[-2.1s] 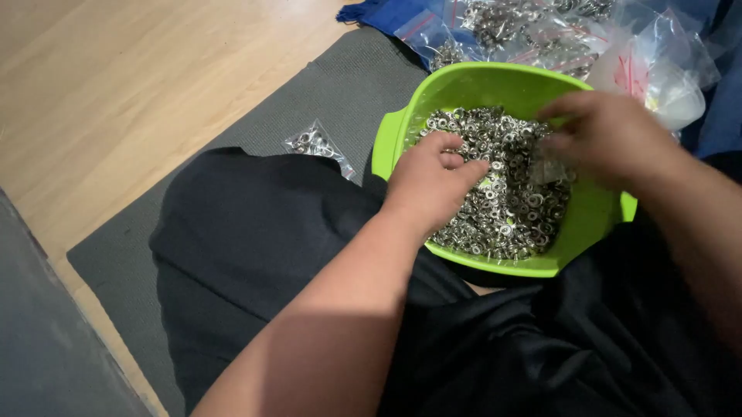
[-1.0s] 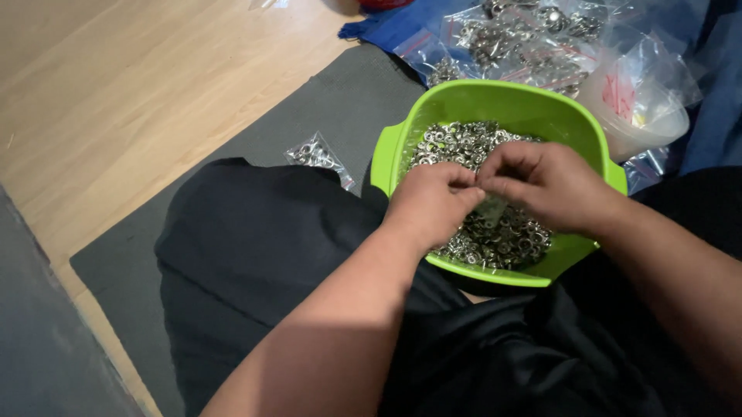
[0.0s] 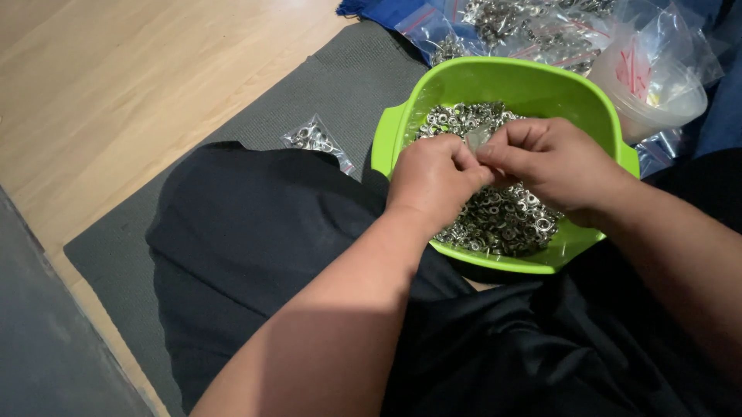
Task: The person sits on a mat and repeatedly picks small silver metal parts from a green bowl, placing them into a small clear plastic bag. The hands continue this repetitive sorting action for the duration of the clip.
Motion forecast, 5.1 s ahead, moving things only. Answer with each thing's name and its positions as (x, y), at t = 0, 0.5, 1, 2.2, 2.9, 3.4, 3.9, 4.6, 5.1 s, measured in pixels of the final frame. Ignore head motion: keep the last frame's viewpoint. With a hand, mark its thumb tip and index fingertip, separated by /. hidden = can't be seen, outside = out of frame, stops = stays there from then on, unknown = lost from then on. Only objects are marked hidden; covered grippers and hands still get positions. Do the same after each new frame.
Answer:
small clear plastic bag: (478, 145) (485, 150) (470, 161) (478, 156) (480, 163) (465, 162) (464, 159) (475, 169) (476, 167)
left hand: (482, 179)/(466, 186) (488, 166)/(464, 178) (450, 158)/(444, 153) (453, 180)/(465, 180) (488, 200)/(472, 131) (469, 188)/(462, 169) (473, 177)/(456, 166) (475, 190)/(467, 169) (476, 195)/(465, 168)
right hand: (489, 154)/(485, 168) (501, 148)/(500, 161) (493, 164)/(475, 153) (496, 162)/(494, 155) (518, 170)/(501, 161) (513, 180)/(478, 170) (531, 188)/(522, 177) (506, 170)/(504, 160) (534, 137)/(532, 150)

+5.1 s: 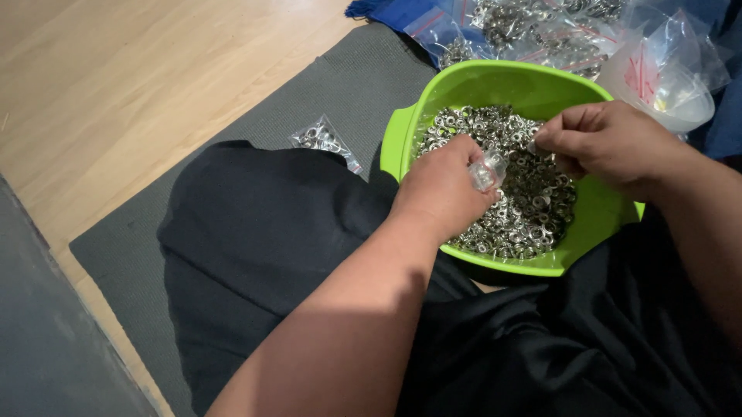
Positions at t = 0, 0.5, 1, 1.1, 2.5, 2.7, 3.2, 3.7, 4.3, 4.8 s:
small silver metal ring: (537, 146) (473, 170) hidden hidden hidden hidden hidden hidden hidden hidden
right hand: (543, 143)/(541, 155) (488, 177)/(484, 175) (511, 175)/(500, 162) (505, 173)/(500, 164) (527, 202)/(517, 191) (526, 225)/(518, 212) (550, 179)/(535, 170) (517, 194)/(507, 185) (508, 198)/(500, 182) (527, 157)/(526, 157)

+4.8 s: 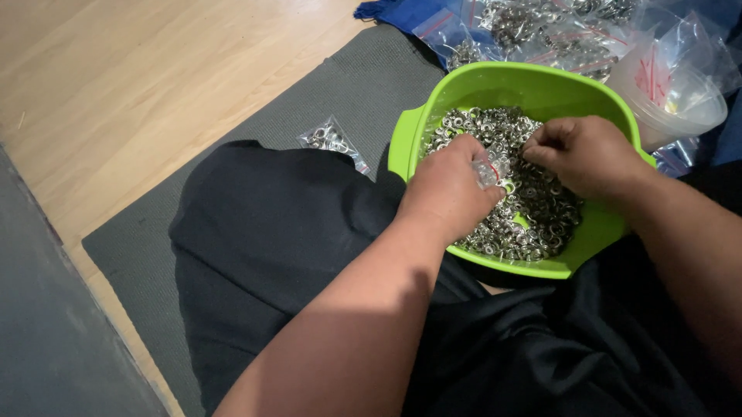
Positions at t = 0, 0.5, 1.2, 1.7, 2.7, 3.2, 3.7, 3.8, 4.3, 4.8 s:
right hand: (533, 158)/(532, 158) (540, 151)/(537, 147) (517, 178)/(505, 165) (518, 170)/(518, 170) (517, 157)/(519, 165) (495, 160)/(504, 151) (502, 154)/(499, 149) (533, 132)/(529, 127) (529, 174)/(521, 161) (520, 156)/(522, 142)

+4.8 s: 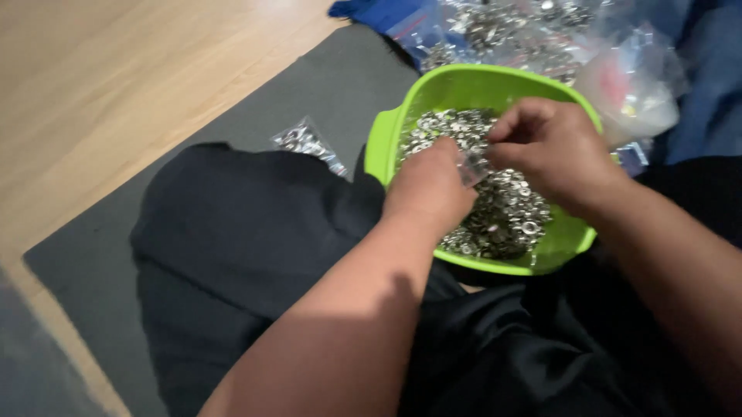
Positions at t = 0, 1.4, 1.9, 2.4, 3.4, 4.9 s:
left hand: (460, 195)/(452, 169) (474, 182)/(461, 167) (474, 189)/(458, 166) (483, 194)/(474, 173) (480, 198)/(473, 175) (477, 200)/(488, 167)
right hand: (495, 158)/(497, 144) (512, 174)/(507, 165) (512, 185)/(504, 174) (529, 219)/(509, 223) (501, 189)/(501, 188) (489, 180)/(479, 170)

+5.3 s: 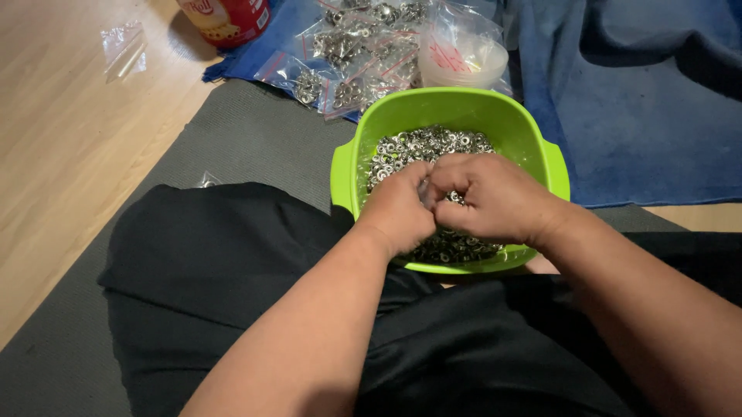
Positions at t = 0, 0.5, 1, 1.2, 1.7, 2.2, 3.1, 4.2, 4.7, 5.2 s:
small clear plastic bag: (425, 190) (422, 159) (420, 171) (421, 181) stops
left hand: (428, 215)/(434, 185) (433, 176)/(426, 165) (426, 184)/(417, 173) (429, 193)/(418, 180) (432, 193)/(420, 177) (431, 195)/(420, 178) (430, 197)/(419, 180) (431, 195)/(420, 178) (425, 197)/(421, 181) (423, 194)/(421, 176)
right hand: (435, 212)/(437, 213) (434, 180)/(430, 178) (457, 199)/(456, 187) (457, 199)/(453, 192) (454, 199)/(455, 203) (467, 185)/(457, 174) (452, 214)/(451, 202) (467, 184)/(460, 174) (432, 184)/(425, 174) (435, 165)/(427, 151)

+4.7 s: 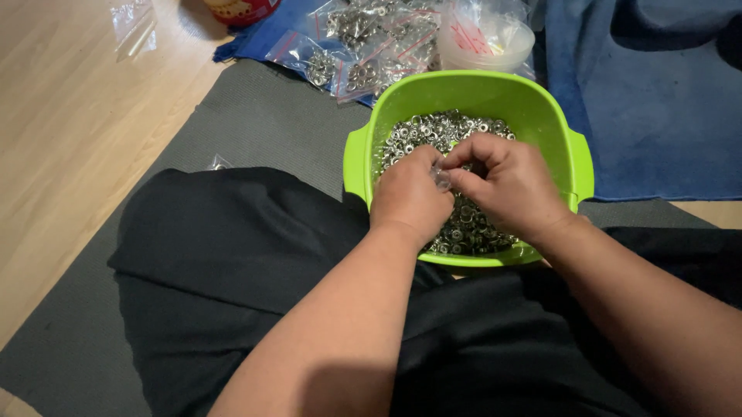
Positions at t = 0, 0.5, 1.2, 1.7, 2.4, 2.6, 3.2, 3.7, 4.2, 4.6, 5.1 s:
small clear plastic bag: (442, 177) (443, 172) (437, 173) (438, 165) (429, 162) (432, 162) (434, 165) (431, 161) (430, 158) (435, 162) (440, 167)
left hand: (444, 190)/(440, 173) (443, 187)/(440, 168) (436, 184)/(441, 167) (432, 182)/(442, 160) (427, 166)/(432, 152) (429, 166)/(432, 152) (437, 173)/(437, 160) (435, 170)/(432, 155) (436, 165)/(433, 152) (434, 170)/(436, 156) (439, 184)/(438, 157)
right hand: (453, 177)/(446, 166) (457, 157)/(449, 142) (442, 173)/(443, 160) (445, 177)/(455, 186) (486, 178)/(479, 178) (488, 169)/(488, 158) (507, 160)/(496, 151) (454, 212)/(451, 211) (466, 203)/(464, 201) (478, 197)/(480, 185) (499, 163)/(500, 166)

